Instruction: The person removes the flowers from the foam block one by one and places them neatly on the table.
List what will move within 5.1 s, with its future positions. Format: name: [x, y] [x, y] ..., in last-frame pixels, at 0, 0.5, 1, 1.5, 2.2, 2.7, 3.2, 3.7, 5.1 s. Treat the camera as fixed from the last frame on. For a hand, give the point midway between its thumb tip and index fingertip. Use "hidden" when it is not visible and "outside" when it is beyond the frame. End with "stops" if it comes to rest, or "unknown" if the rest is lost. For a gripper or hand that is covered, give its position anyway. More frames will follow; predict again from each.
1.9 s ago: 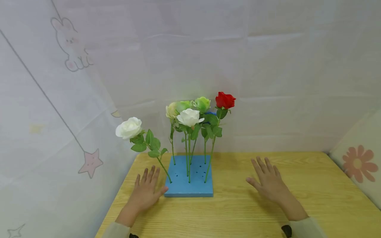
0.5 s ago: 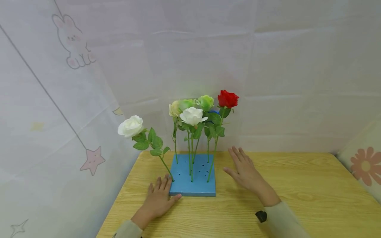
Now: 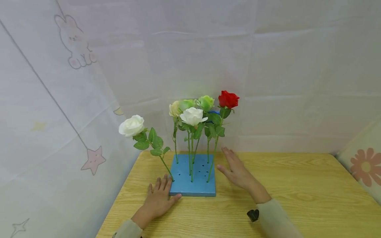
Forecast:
red rose: [220, 126] [220, 126] [220, 126] [220, 126] [220, 127] [221, 128] [227, 126] [235, 122] [241, 144]
right hand: [215, 156] [212, 155] [210, 157] [209, 157] [206, 160] [206, 160] [209, 156] [216, 155] [231, 178]

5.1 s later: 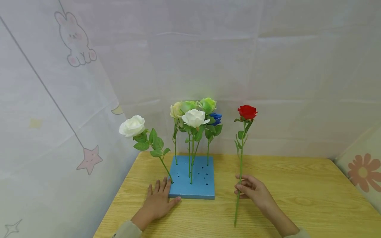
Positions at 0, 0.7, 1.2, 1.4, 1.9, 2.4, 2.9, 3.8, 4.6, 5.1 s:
red rose: [242, 147] [238, 153] [235, 159] [234, 161] [230, 167] [229, 176] [227, 180] stops
right hand: [232, 182] [231, 186] [230, 188] [229, 190] [226, 195] [225, 201] [224, 203] [227, 200] [219, 189] [213, 178]

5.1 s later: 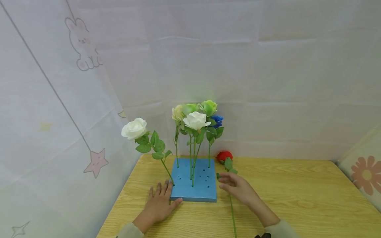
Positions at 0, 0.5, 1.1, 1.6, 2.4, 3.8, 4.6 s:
right hand: [214, 180] [207, 172] [205, 167] [199, 163] [191, 161] [186, 166] [190, 165]

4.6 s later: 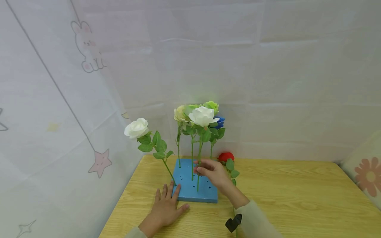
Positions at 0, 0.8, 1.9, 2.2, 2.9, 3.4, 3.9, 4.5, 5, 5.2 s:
white rose: [201, 141] [225, 147] [247, 156] [250, 157] [253, 163] [253, 170] [250, 176] [247, 181] stops
right hand: [191, 166] [216, 172] [240, 181] [243, 182] [248, 186] [247, 190] [246, 194] [244, 198] stops

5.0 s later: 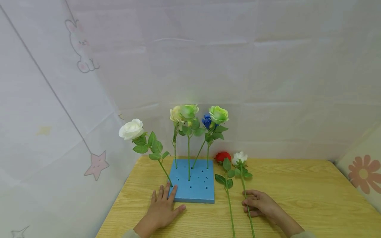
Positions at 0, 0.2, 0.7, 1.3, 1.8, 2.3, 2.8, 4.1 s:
right hand: [240, 196] [240, 196] [241, 194] [233, 181] [216, 175] [200, 173] [186, 171] [165, 167]

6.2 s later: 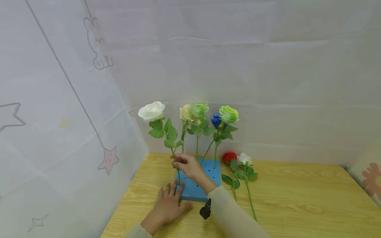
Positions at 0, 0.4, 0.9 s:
white rose with large leaves: [167, 136] [174, 135] [197, 137]
left hand: [182, 193] [182, 190] [185, 183]
right hand: [167, 160] [174, 159] [197, 163]

